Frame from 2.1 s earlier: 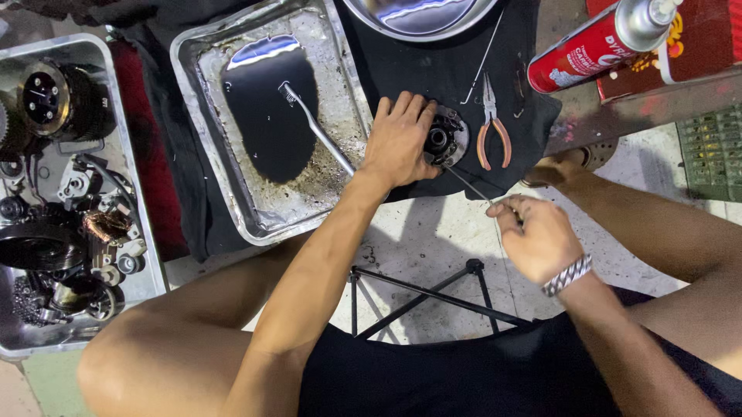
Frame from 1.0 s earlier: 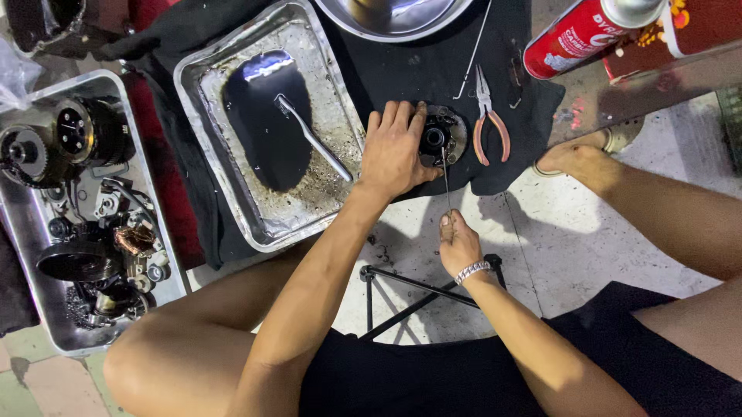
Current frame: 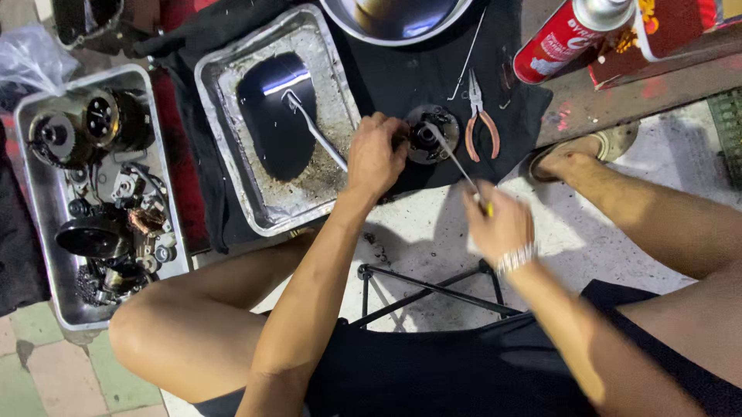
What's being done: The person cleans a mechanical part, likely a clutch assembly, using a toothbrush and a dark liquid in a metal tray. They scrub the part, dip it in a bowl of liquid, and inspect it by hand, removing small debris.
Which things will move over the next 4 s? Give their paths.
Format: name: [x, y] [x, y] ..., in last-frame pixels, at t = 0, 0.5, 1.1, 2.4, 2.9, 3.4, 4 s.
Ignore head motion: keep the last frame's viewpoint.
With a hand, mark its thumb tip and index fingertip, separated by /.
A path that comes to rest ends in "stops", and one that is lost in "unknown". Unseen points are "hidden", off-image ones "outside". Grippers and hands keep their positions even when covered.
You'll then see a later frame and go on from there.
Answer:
yellow-handled screwdriver: [466, 177] [436, 145] [440, 163] [444, 193] [491, 149] [507, 173] [502, 176]
left hand: [403, 146]/[405, 130] [392, 139]/[387, 124] [344, 123]/[336, 112] [364, 125]/[360, 120] [371, 131]/[365, 123] [431, 189]/[429, 116] [447, 185]/[413, 126]
right hand: [467, 197]/[474, 189] [459, 162]/[455, 156] [465, 162]/[459, 162] [452, 176]/[454, 173] [499, 160]/[503, 152] [520, 187]/[523, 181] [516, 189]/[517, 183]

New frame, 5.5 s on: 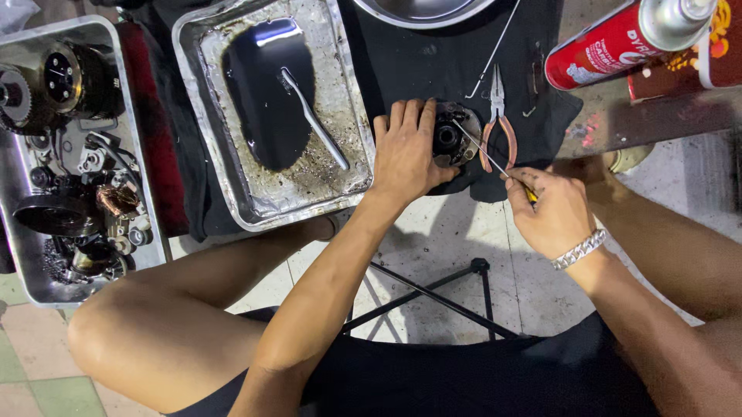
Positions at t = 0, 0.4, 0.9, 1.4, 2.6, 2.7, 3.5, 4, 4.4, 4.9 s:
yellow-handled screwdriver: [499, 168] [480, 173] [460, 179] [459, 174] [479, 153] [478, 146] [499, 162] [499, 152] [494, 154] [485, 154]
round clutch plate assembly: [450, 136] [448, 134] [449, 136] [448, 135] [447, 135] [449, 135] [445, 126] [435, 123] [439, 121] [444, 120]
left hand: [451, 177]/[429, 100] [450, 179]/[426, 99] [449, 175]/[431, 101] [448, 177]/[430, 102] [450, 176]/[428, 100] [453, 175]/[431, 102] [456, 171]/[420, 94] [404, 154]/[458, 81] [455, 157]/[417, 95] [442, 165]/[429, 83]
right hand: [510, 183]/[508, 175] [489, 193]/[484, 186] [460, 198]/[454, 193] [460, 196]/[463, 181] [485, 165]/[493, 179] [485, 160]/[493, 177] [508, 176]/[511, 199] [506, 169]/[507, 196] [504, 172]/[500, 176] [496, 172]/[494, 171]

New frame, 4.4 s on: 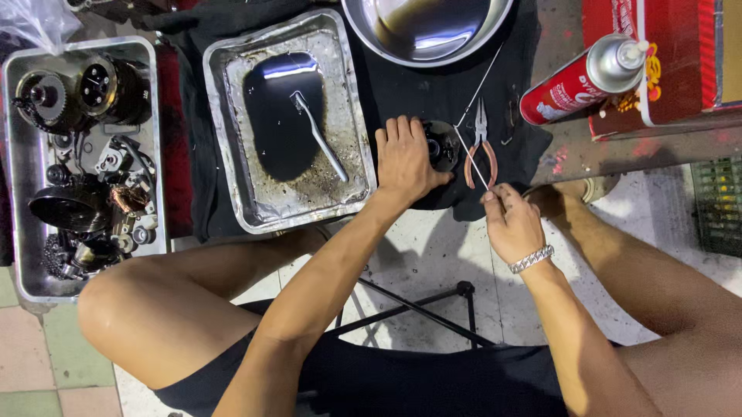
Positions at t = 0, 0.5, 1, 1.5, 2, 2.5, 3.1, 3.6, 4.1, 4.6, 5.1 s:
yellow-handled screwdriver: [481, 178] [474, 178] [466, 180] [442, 191] [451, 183] [463, 171] [475, 164] [459, 158] [478, 189] [508, 143] [481, 131]
left hand: [447, 180]/[414, 123] [434, 187]/[425, 114] [436, 185]/[425, 112] [432, 189]/[427, 118] [434, 187]/[426, 117] [434, 183]/[421, 113] [431, 185]/[420, 112] [433, 188]/[427, 119] [437, 186]/[426, 115] [433, 187]/[431, 111] [434, 194]/[423, 118]
right hand: [490, 195]/[487, 199] [482, 195]/[482, 194] [472, 193]/[466, 201] [440, 203]/[431, 208] [451, 197]/[451, 197] [467, 189]/[466, 190] [485, 180]/[487, 179] [465, 170]/[464, 181] [482, 206]/[485, 204] [507, 173]/[512, 153] [483, 151]/[492, 130]

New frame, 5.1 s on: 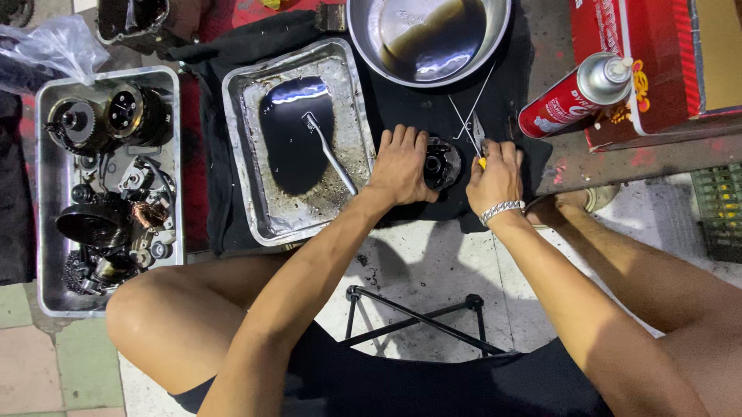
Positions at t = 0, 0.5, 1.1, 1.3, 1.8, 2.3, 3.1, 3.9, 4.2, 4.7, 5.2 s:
left hand: [433, 202]/[420, 133] [428, 161]/[417, 130] [420, 139]/[420, 139] [420, 141]/[420, 141] [419, 140]/[419, 139] [419, 128]/[422, 116] [430, 136]/[427, 132] [424, 146]/[417, 137] [426, 145]/[416, 136] [428, 147]/[414, 142] [425, 114]/[426, 113]
right hand: [477, 161]/[484, 141] [456, 180]/[473, 152] [434, 167]/[460, 141] [433, 166]/[460, 141] [431, 168]/[460, 142] [428, 173]/[459, 148] [430, 174]/[429, 163] [431, 175]/[431, 171] [433, 174]/[438, 167] [442, 166]/[444, 158] [522, 176]/[521, 170]

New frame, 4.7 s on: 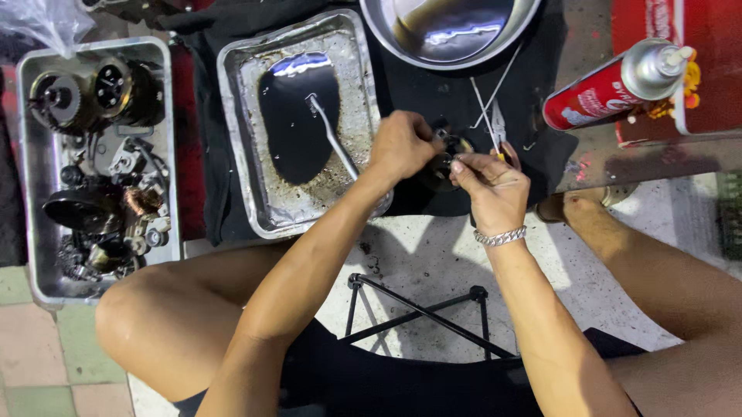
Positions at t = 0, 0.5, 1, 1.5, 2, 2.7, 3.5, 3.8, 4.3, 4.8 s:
round clutch plate assembly: [446, 161] [446, 161] [446, 161] [446, 161] [446, 161] [447, 166] [457, 172] stops
orange-handled needle-nose pliers: [501, 139] [501, 139] [501, 139] [501, 139] [513, 142] [526, 138] [522, 147] stops
left hand: [441, 146]/[426, 139] [438, 107]/[439, 106] [521, 165]/[541, 135] [375, 149]/[367, 138] [447, 174]/[444, 160] [459, 195]/[456, 179] [465, 142]/[457, 143] [463, 158]/[463, 153] [333, 147]/[329, 141] [447, 190]/[454, 183]
right hand: [456, 166]/[458, 158] [541, 176]/[540, 169] [550, 167]/[545, 167] [525, 171]/[536, 157] [502, 184]/[527, 145] [533, 164]/[539, 157] [488, 179]/[499, 170] [484, 179]/[495, 173] [487, 179]/[493, 173] [474, 200]/[472, 168]

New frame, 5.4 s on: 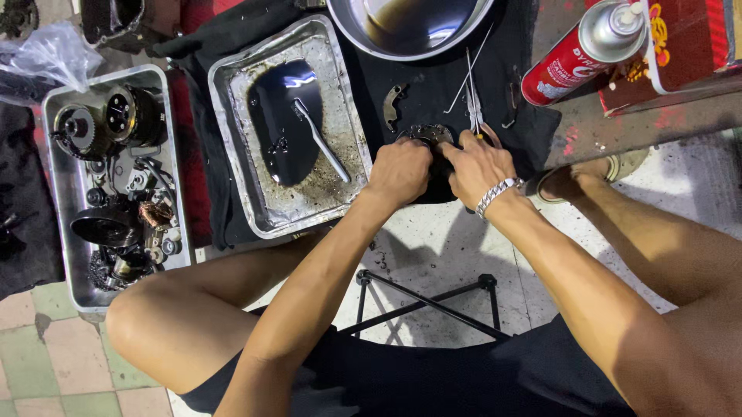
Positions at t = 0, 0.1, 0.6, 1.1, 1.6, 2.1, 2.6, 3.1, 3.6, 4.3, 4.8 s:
round clutch plate assembly: [427, 153] [426, 154] [424, 147] [424, 138] [420, 142] [413, 136] [415, 139] stops
curved clutch shoe: hidden hidden hidden hidden hidden hidden [396, 147] [388, 75] [378, 84] stops
curved clutch shoe: hidden hidden hidden hidden hidden [431, 121] [442, 124] [444, 129] [438, 126] stops
left hand: [420, 167]/[419, 166] [420, 168]/[418, 166] [427, 176]/[417, 165] [298, 141]/[284, 142] [354, 144]/[349, 140] [390, 146]/[389, 149] [393, 156]/[388, 149] [381, 91]/[376, 82] [415, 148]/[409, 136] [409, 145]/[406, 139] [405, 144]/[404, 141]
right hand: [458, 170]/[441, 145] [461, 170]/[442, 152] [447, 173]/[447, 145] [426, 189]/[434, 169] [416, 186]/[421, 178] [428, 139]/[435, 116] [437, 138]/[445, 119] [438, 136]/[447, 125] [435, 138]/[449, 131] [435, 140]/[451, 130] [427, 138]/[437, 117]

